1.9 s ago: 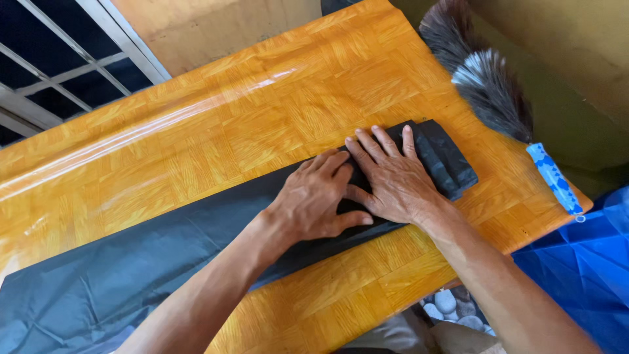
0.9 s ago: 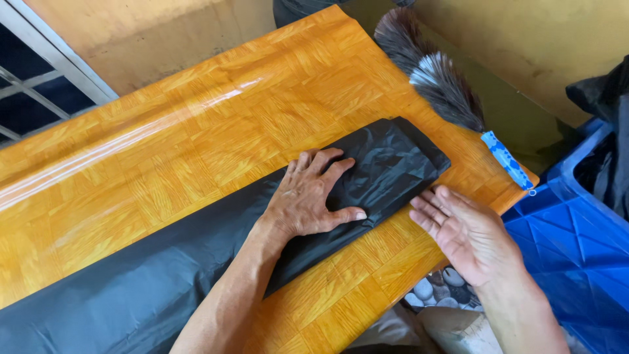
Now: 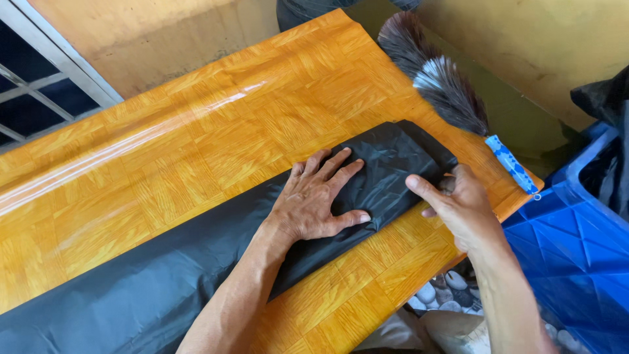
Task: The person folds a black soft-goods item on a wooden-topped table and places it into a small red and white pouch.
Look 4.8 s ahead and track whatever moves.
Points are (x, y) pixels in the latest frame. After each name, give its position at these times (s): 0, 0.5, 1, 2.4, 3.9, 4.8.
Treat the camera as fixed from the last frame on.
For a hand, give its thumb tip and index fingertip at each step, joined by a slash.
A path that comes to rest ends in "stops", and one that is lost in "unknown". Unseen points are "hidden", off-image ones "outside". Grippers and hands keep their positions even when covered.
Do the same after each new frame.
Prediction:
black raincoat fabric with red trim: (208, 246) (211, 243) (208, 245) (210, 246) (187, 259) (173, 268)
left hand: (367, 221)/(362, 165) (369, 221)/(369, 165) (369, 221)/(368, 162) (377, 217)/(361, 153) (343, 163)/(341, 154) (327, 162)/(330, 149)
right hand: (410, 175)/(431, 169) (377, 187)/(427, 146) (378, 175)/(396, 156) (374, 203)/(376, 179) (401, 221)/(363, 187) (337, 196)/(334, 154)

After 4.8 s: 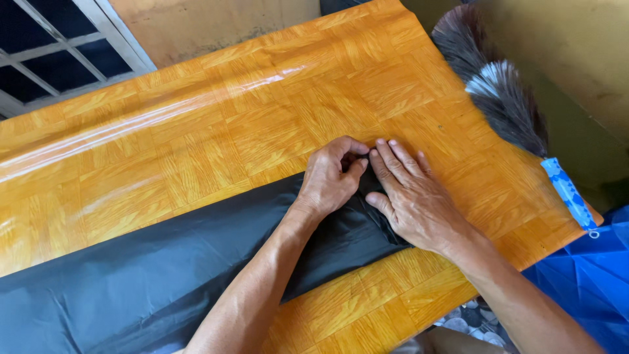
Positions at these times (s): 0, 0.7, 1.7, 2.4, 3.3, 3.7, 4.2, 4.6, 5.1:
black raincoat fabric with red trim: (192, 251) (201, 251) (213, 244) (207, 244) (191, 252) (195, 253) (197, 255) (216, 274) (216, 274)
left hand: (363, 162)/(368, 149) (364, 164)/(374, 152) (384, 177)/(371, 159) (379, 176)/(372, 160) (330, 144)/(332, 123) (357, 164)/(367, 154) (362, 178)/(371, 156) (357, 227)/(355, 177) (325, 264)/(278, 194)
right hand: (369, 200)/(372, 154) (366, 196)/(373, 155) (439, 233)/(415, 200) (369, 169)/(382, 140) (348, 187)/(354, 153) (356, 186)/(361, 152) (359, 190)/(372, 147) (360, 193)/(364, 151) (351, 194)/(361, 150)

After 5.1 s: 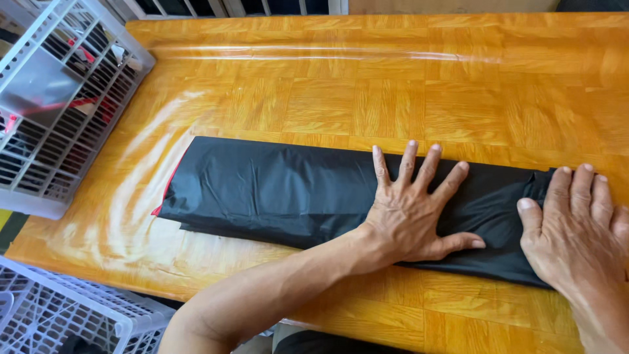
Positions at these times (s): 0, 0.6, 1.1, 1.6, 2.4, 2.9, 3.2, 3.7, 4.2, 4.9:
black raincoat fabric with red trim: (359, 202) (344, 198) (348, 188) (349, 187) (354, 191) (345, 195) (335, 193) (342, 195) (331, 198) (305, 196)
left hand: (481, 248)/(468, 164) (528, 217)/(576, 187) (555, 220)/(616, 181) (568, 230)/(581, 202) (555, 234)/(573, 198) (541, 249)/(567, 197) (525, 253)/(551, 199) (518, 247)/(508, 207) (512, 252)/(514, 200) (476, 164)/(477, 175)
right hand: (525, 206)/(567, 170) (536, 211)/(560, 170) (535, 228)/(591, 177) (610, 208)/(608, 177) (623, 237)/outside (580, 231)/(618, 232) (581, 247)/(602, 232) (587, 253)/(609, 234) (582, 248)/(613, 226) (503, 242)/(528, 203)

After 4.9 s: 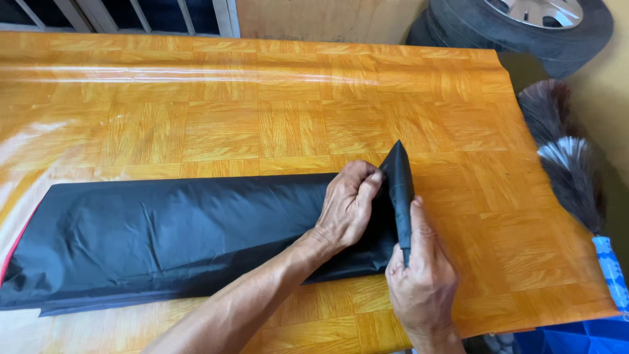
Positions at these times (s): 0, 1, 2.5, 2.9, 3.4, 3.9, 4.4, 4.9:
black raincoat fabric with red trim: (221, 234) (229, 231) (228, 233) (221, 233) (220, 233) (232, 227) (269, 214) (258, 211)
left hand: (375, 175)/(377, 185) (373, 188)/(364, 166) (331, 220)/(338, 167) (350, 224)/(337, 177) (347, 222)/(333, 177) (353, 224)/(356, 179) (371, 221)/(375, 173) (370, 218)/(369, 168)
right hand: (407, 238)/(418, 203) (398, 256)/(398, 204) (352, 212)/(363, 172) (360, 213)/(365, 168) (365, 207)/(372, 172) (402, 181)/(394, 164) (373, 163)/(375, 175) (366, 162)/(379, 172)

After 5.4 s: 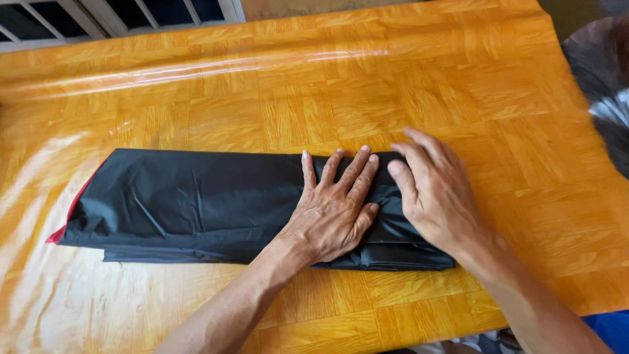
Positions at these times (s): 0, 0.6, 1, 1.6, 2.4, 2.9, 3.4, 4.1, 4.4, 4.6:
left hand: (374, 209)/(375, 158) (366, 253)/(371, 176) (359, 246)/(364, 177) (367, 213)/(369, 169) (364, 198)/(367, 173) (362, 202)/(374, 172) (365, 205)/(377, 174) (377, 224)/(375, 173) (375, 224)/(372, 171) (370, 226)/(366, 158)
right hand: (392, 162)/(393, 142) (401, 193)/(390, 159) (378, 199)/(373, 162) (368, 208)/(371, 168) (352, 235)/(372, 202) (370, 248)/(365, 212) (434, 145)/(419, 133) (403, 131)/(408, 151) (380, 167)/(382, 135) (348, 205)/(364, 151)

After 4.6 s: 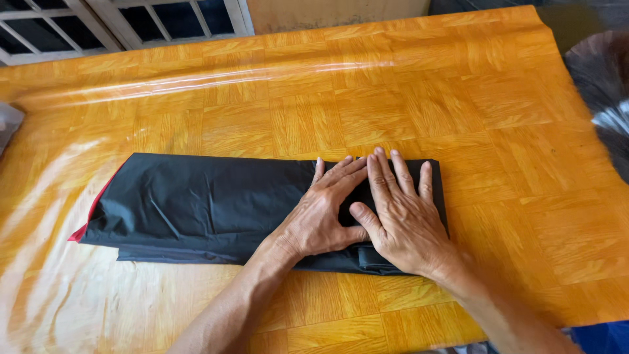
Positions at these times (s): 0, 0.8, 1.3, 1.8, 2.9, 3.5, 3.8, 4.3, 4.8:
black raincoat fabric with red trim: (263, 211) (270, 223) (268, 223) (278, 225) (284, 226) (277, 225) (273, 225) stops
left hand: (376, 231)/(372, 164) (388, 253)/(371, 168) (386, 261)/(372, 166) (386, 280)/(366, 168) (301, 273)/(283, 258) (394, 220)/(384, 192) (396, 221)/(386, 193) (396, 220)/(386, 192) (391, 220)/(383, 192)
right hand: (354, 210)/(370, 157) (360, 202)/(407, 151) (363, 217)/(371, 163) (361, 214)/(368, 165) (358, 217)/(361, 163) (430, 152)/(423, 122) (415, 139)/(402, 133) (394, 128)/(412, 148) (398, 175)/(396, 140)

